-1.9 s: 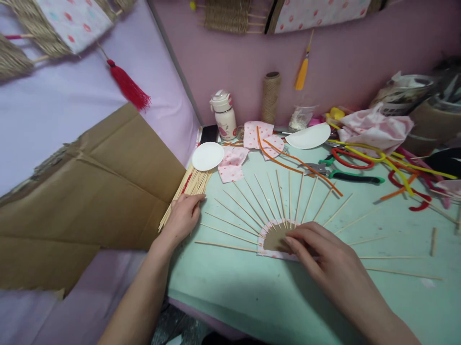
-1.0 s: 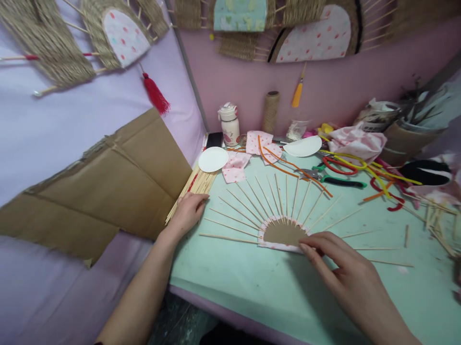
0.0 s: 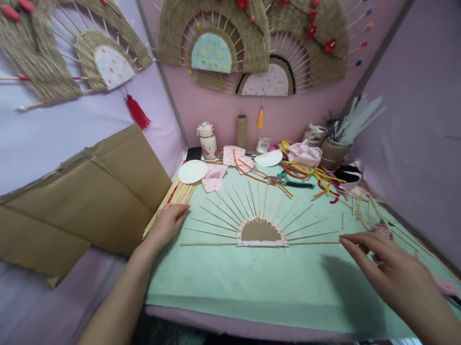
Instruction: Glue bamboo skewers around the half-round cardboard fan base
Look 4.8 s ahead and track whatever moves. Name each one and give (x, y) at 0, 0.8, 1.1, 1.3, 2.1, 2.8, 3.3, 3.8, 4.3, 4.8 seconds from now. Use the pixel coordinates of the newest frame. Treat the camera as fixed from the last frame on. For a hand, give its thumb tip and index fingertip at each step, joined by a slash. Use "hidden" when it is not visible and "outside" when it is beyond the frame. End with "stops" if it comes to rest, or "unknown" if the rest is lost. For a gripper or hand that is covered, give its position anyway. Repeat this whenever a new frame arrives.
pink hot glue gun: (443, 286) (395, 253) (408, 256) (460, 261) (351, 254) (261, 249) (255, 246) stops
thin bamboo skewer: (211, 233) (211, 233) (211, 233) (211, 233) (219, 235) (208, 218) (198, 207) (200, 208) stops
left hand: (187, 211)/(190, 207) (192, 216)/(195, 212) (191, 219)/(196, 215) (193, 221)/(197, 217) (207, 229)/(209, 236) (193, 213)/(196, 216) (186, 210)/(189, 213) stops
right hand: (345, 242)/(343, 244) (412, 264)/(403, 252) (419, 260)/(417, 253) (444, 269)/(444, 253) unknown

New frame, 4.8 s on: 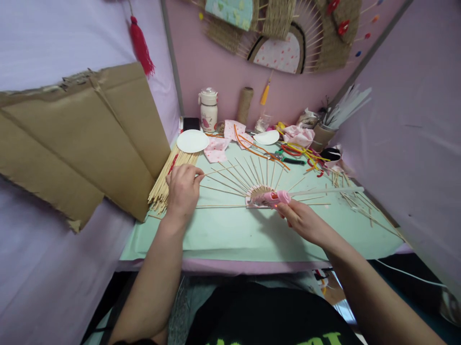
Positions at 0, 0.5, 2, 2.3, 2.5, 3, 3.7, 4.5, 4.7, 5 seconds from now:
pink hot glue gun: (275, 198) (276, 198) hidden hidden hidden hidden (285, 204) (284, 204) (282, 206) (282, 208)
thin bamboo skewer: (215, 172) (215, 172) (456, 272) (445, 269) (454, 303) (371, 300) (337, 258) (343, 259) (340, 249) (338, 247)
left hand: (200, 174)/(202, 177) (201, 175)/(203, 178) (358, 224)/(356, 231) (361, 227)/(355, 231) (357, 240)/(367, 227) (305, 238)/(317, 221) (296, 236)/(304, 215) (310, 246)/(305, 217) (329, 261)/(320, 228) (302, 242)/(312, 224)

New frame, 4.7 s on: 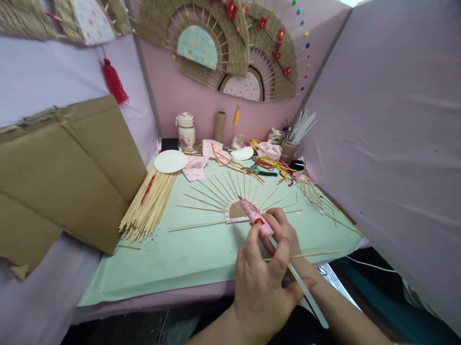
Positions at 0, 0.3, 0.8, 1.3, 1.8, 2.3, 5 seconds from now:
pink hot glue gun: (257, 219) (258, 221) (255, 216) (253, 211) (248, 212) (248, 213) (325, 208)
thin bamboo skewer: (301, 255) (299, 253) (290, 263) (201, 209) (201, 210) (200, 210) (205, 218)
left hand: (297, 267)/(284, 238) (274, 253)/(279, 235) (270, 256)/(263, 225) (182, 206)/(185, 211) (184, 210)/(187, 214) (185, 210)/(187, 214) (198, 216)/(200, 220)

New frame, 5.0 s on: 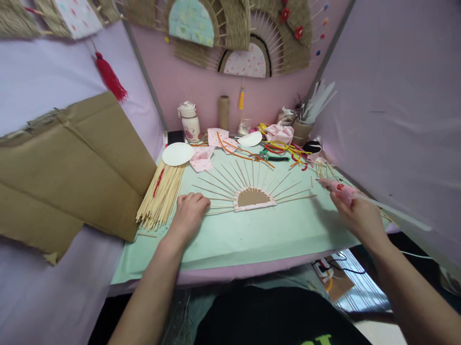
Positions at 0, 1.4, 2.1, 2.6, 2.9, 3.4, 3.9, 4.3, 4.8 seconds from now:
pink hot glue gun: (343, 192) (335, 201) stops
thin bamboo skewer: (214, 207) (205, 209) stops
left hand: (206, 205)/(209, 209) (224, 217)/(225, 208) (244, 218)/(225, 201) (243, 215)/(225, 205) (243, 216)/(224, 207) (242, 218)/(228, 206) (244, 220)/(232, 210) stops
right hand: (332, 193)/(330, 190) (290, 198)/(289, 190) (257, 211)/(254, 209) (258, 211)/(254, 210) (257, 211)/(254, 210) (248, 209)/(239, 207) (247, 210)/(239, 209) stops

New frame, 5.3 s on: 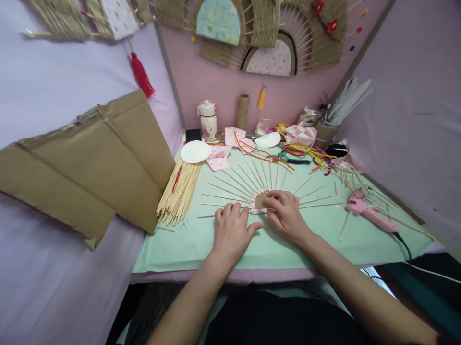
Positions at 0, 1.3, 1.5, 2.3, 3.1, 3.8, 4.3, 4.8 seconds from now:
left hand: (261, 223)/(249, 211) (241, 205)/(242, 210) (241, 205)/(241, 210) stops

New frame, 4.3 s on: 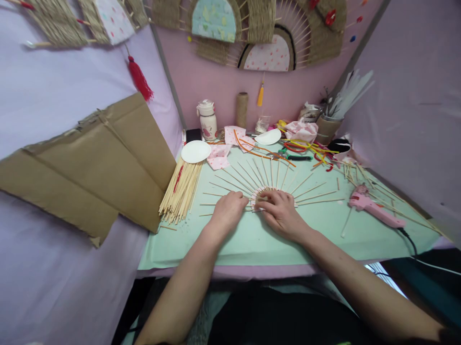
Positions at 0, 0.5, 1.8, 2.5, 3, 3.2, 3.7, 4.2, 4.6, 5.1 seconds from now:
right hand: (264, 210)/(255, 209) (265, 209)/(255, 209) (263, 208)/(256, 207) (264, 208)/(256, 208) (266, 208)/(258, 199) (265, 208)/(258, 200) (264, 209)/(256, 205) (263, 210)/(255, 201) (349, 179)/(344, 163) (263, 207)/(257, 210)

